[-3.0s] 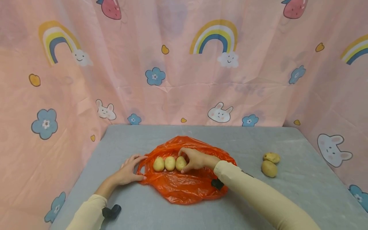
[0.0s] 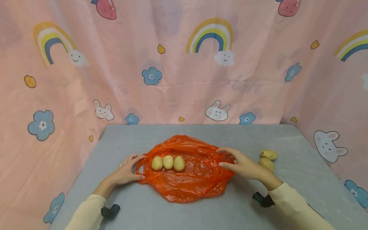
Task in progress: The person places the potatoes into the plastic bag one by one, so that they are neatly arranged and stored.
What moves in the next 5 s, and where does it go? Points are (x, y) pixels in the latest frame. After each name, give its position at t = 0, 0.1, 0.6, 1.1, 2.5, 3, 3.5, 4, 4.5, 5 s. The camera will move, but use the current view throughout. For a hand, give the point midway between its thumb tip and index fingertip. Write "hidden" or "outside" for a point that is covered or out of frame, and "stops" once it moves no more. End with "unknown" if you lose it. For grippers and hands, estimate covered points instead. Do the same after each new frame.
round brownish potato: (267, 165) (267, 165) (267, 165) (267, 165) (267, 165) (266, 166) (265, 166) (265, 166) (264, 165) (258, 162)
right hand: (222, 158) (224, 158) (235, 155) (248, 156) (271, 164) (268, 165) (267, 165) (267, 165) (265, 164) (258, 162)

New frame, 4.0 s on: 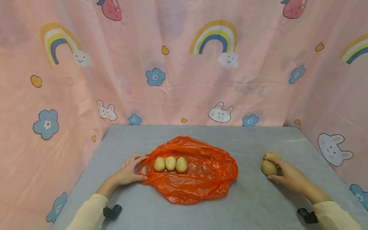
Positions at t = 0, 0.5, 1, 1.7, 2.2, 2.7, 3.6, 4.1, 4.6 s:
round brownish potato: (269, 168) (267, 168) (261, 165) (245, 159) (236, 155) (226, 157) (209, 162) (202, 163) (198, 163)
right hand: (271, 168) (269, 167) (261, 164) (246, 158) (238, 154) (228, 156) (212, 161) (205, 162) (201, 162)

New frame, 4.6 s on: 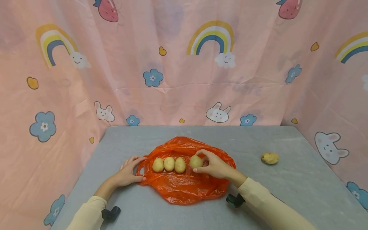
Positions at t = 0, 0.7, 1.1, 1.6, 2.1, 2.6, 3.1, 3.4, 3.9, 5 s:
right hand: (199, 162) (196, 163) (195, 164) (194, 165) (194, 165) (194, 163) (195, 162) (197, 159) (206, 155) (230, 153)

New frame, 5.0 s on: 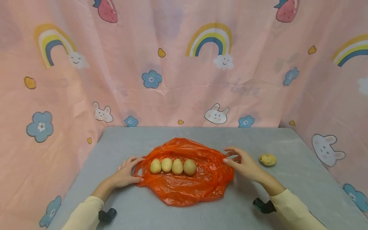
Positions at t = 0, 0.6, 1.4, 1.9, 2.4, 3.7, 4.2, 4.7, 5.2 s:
right hand: (228, 155) (243, 156) (262, 154) (271, 154) (276, 154) (268, 156) (269, 157) (269, 157) (262, 155)

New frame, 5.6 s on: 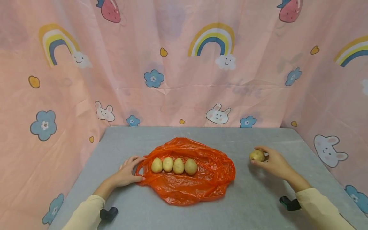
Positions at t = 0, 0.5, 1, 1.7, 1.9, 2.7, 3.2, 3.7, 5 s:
oblong yellow potato with dark spots: (257, 157) (250, 156) (241, 156) (234, 158) (232, 159) (225, 158) (219, 160) (214, 162) (204, 167)
right hand: (256, 155) (250, 155) (241, 154) (234, 157) (233, 157) (226, 157) (220, 159) (214, 161) (205, 166)

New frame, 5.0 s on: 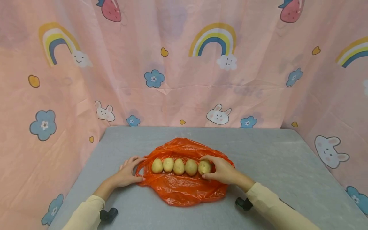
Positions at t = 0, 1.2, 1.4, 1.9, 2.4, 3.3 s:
right hand: (206, 167) (206, 168) (206, 168) (207, 167) (208, 165) (218, 160)

